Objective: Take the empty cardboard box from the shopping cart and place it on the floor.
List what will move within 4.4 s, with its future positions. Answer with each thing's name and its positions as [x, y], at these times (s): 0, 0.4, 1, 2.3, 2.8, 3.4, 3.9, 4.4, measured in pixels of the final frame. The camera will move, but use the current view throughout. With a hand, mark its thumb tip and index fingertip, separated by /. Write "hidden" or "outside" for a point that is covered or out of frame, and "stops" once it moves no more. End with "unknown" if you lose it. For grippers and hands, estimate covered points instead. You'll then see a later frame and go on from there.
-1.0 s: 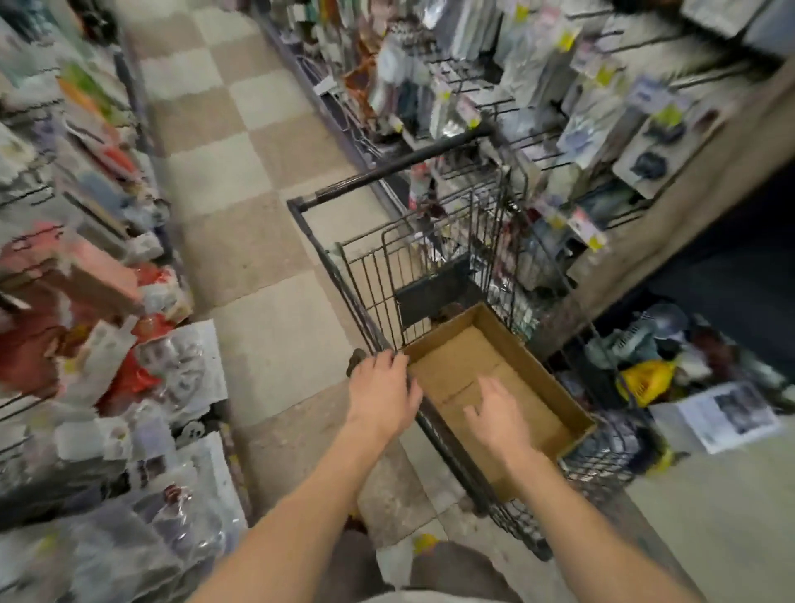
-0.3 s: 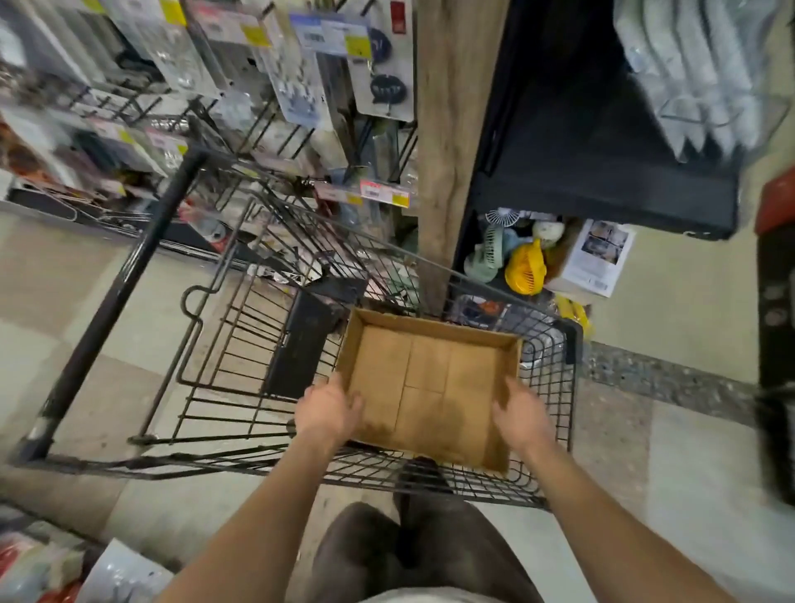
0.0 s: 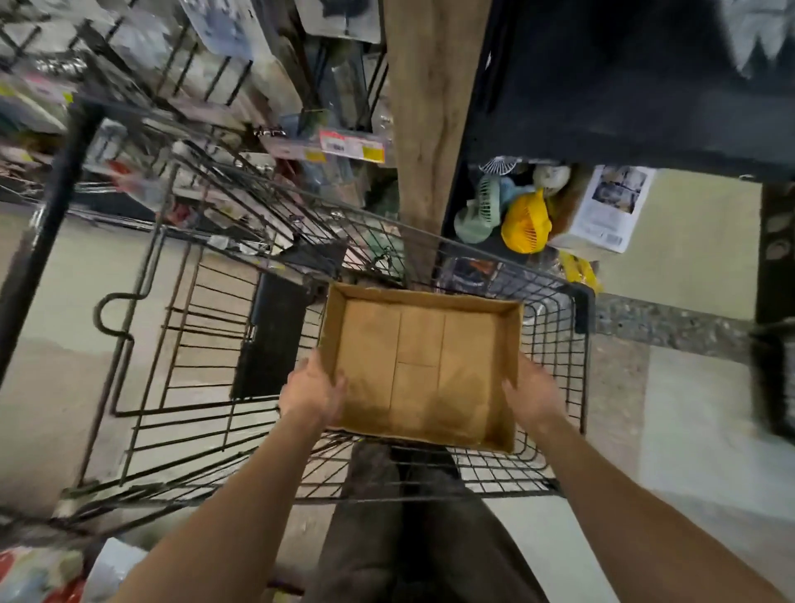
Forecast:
empty brown cardboard box: [420, 367] [416, 362] [417, 360] outside outside outside outside outside
left hand: [343, 369]/[321, 350] [340, 361]/[323, 347] [295, 331]/[296, 320] outside outside outside outside outside
right hand: [501, 378]/[508, 355] [504, 377]/[515, 360] [549, 398]/[554, 373] outside outside outside outside outside

